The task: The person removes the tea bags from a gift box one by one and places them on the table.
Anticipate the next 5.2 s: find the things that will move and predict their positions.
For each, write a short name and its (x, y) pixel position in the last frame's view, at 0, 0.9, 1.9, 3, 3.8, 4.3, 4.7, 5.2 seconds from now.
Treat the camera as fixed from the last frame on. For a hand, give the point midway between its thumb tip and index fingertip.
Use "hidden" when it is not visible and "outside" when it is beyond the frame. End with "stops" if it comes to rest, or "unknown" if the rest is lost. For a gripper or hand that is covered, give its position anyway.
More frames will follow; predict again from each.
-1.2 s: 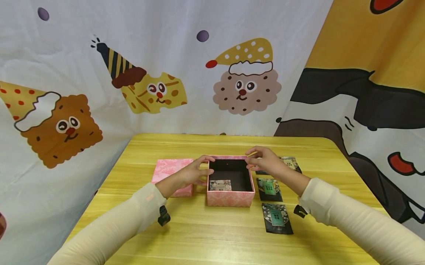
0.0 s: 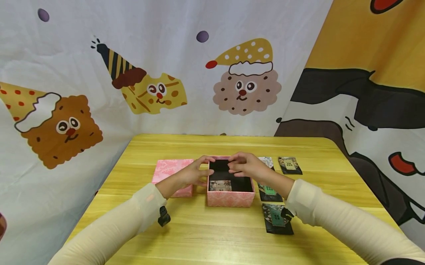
beige and black tea bag: (220, 185) (220, 185) (219, 184) (220, 182) (222, 178) (225, 176) (230, 173) (240, 170)
right hand: (230, 164) (217, 177) (221, 183) (218, 181) (219, 172) (220, 168) (224, 164) (235, 159)

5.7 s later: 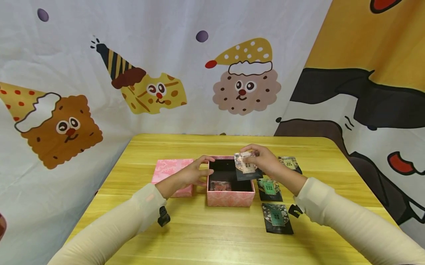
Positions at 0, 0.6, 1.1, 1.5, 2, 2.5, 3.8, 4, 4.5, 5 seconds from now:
beige and black tea bag: (248, 166) (260, 165) (273, 167) (282, 174) (288, 181) (293, 184) (298, 190) (294, 187) stops
right hand: (242, 156) (257, 155) (269, 159) (277, 163) (285, 170) (292, 176) (293, 175) (289, 173) (280, 168) (268, 164)

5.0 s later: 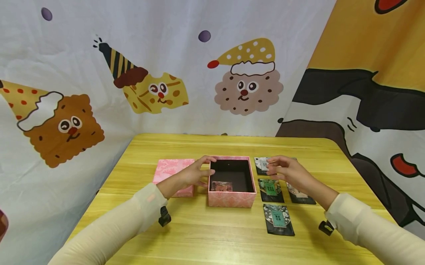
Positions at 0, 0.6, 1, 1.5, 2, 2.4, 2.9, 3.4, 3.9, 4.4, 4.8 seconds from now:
red and black tea bag: (222, 186) (222, 186) (222, 186) (222, 186) (222, 186) (222, 186) (219, 185) (221, 184) (222, 183) (224, 176) (226, 173)
right hand: (269, 165) (255, 163) (248, 162) (233, 165) (219, 171) (217, 179) (220, 186) (222, 182) (219, 182) (222, 171) (222, 168)

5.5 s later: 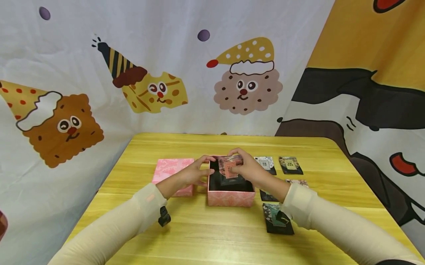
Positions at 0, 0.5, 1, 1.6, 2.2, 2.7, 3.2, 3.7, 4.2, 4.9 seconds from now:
red and black tea bag: (232, 170) (245, 169) (256, 171) (269, 181) (287, 192) (299, 203) (304, 212) (307, 221) (307, 222) (308, 225)
right hand: (230, 163) (244, 160) (256, 161) (265, 168) (283, 179) (294, 190) (300, 200) (301, 209) (300, 207) (279, 180)

